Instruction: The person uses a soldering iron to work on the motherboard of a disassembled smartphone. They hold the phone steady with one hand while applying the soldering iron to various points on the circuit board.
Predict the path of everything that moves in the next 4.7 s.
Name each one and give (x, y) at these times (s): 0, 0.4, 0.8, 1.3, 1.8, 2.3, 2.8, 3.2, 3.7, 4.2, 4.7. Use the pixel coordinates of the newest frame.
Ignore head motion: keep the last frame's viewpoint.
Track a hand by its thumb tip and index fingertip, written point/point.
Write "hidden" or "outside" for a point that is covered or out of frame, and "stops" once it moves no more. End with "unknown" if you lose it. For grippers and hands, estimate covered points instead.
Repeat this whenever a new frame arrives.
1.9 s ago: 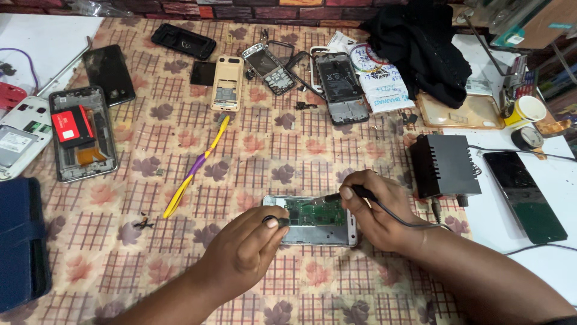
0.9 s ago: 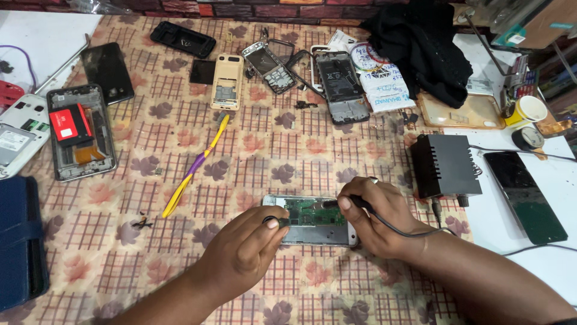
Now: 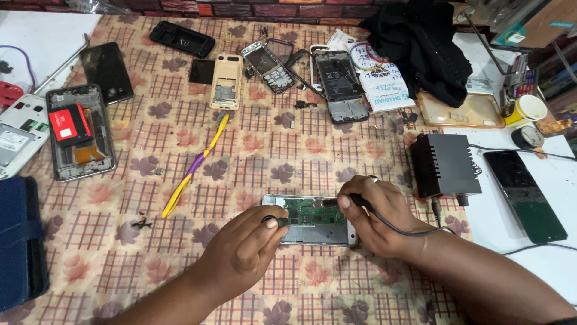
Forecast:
black corded soldering iron: (346, 200) (345, 200) (346, 201) (345, 201) (345, 202) (343, 205) (337, 219) (343, 203) (347, 189) (344, 196) (337, 218)
right hand: (342, 202)/(347, 194) (340, 203)/(345, 194) (339, 204)/(345, 196) (340, 205)/(344, 196) (339, 206)/(345, 197) (336, 207)/(342, 202) (327, 221)/(335, 218) (336, 203)/(341, 199) (345, 186)/(344, 185) (339, 196)/(342, 191) (329, 219)/(335, 217)

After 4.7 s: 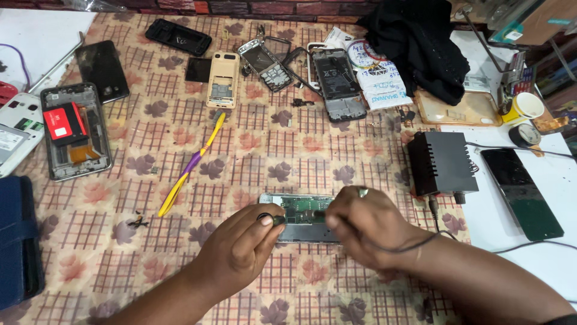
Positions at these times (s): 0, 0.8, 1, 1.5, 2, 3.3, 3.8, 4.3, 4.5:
black corded soldering iron: (335, 217) (343, 201) (343, 202) (342, 201) (334, 224) (332, 229) (331, 229) (340, 211) (340, 212)
right hand: (328, 217)/(334, 216) (339, 205)/(342, 195) (338, 205)/(341, 197) (338, 206)/(342, 198) (325, 222)/(334, 225) (326, 231)/(336, 230) (326, 234)/(334, 231) (336, 214)/(341, 206) (333, 215)/(338, 208)

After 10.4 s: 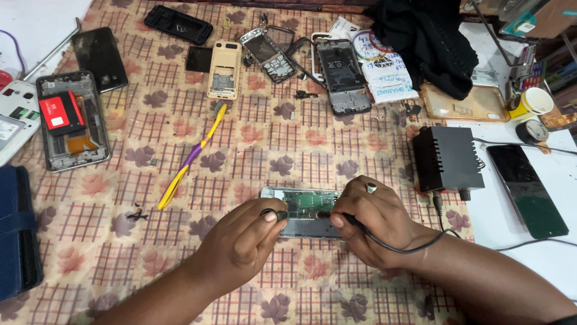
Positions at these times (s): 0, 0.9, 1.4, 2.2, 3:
black corded soldering iron: (341, 217) (349, 205) (343, 210) (338, 222) (344, 210)
right hand: (333, 220)/(338, 215) (341, 204)/(347, 199) (336, 211)/(343, 206) (326, 222)/(339, 226) (337, 211)/(341, 204)

